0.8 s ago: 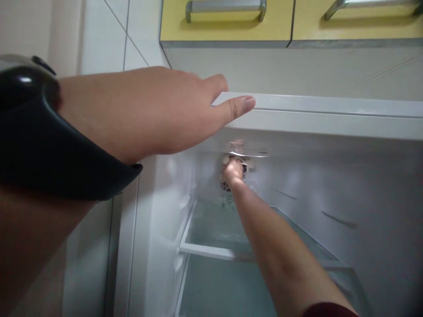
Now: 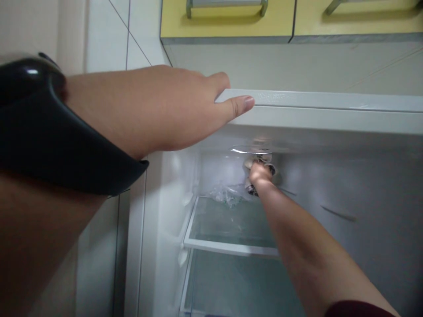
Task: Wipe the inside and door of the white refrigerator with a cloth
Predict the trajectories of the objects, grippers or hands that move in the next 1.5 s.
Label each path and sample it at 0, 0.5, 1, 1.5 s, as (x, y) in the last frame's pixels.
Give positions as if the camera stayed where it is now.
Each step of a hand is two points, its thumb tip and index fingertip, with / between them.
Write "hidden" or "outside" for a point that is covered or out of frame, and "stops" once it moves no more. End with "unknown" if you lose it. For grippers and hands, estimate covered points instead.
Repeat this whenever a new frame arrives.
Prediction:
beige cloth with dark pattern: (260, 172) (209, 165) (268, 185) hidden
right hand: (248, 169)/(252, 167) (207, 173)/(200, 169) (274, 175)/(273, 162) unknown

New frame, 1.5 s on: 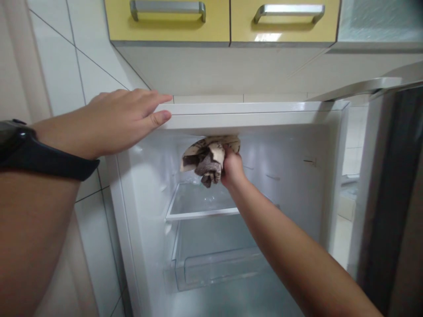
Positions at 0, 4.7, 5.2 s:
beige cloth with dark pattern: hidden (213, 268) (211, 280)
left hand: (169, 116)/(166, 100) (213, 250)/(220, 247) (199, 274)/(213, 259)

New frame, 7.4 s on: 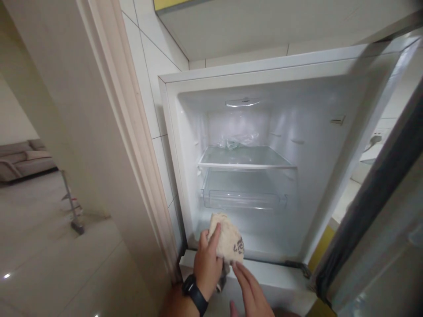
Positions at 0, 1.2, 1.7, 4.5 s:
beige cloth with dark pattern: (226, 242) (185, 153) (181, 154) (275, 278)
left hand: (212, 261)/(218, 228) (135, 160)/(122, 137) (133, 160)/(123, 137) outside
right hand: (236, 293)/(232, 261) (190, 165)/(189, 145) (188, 168)/(180, 151) (278, 273)/(273, 261)

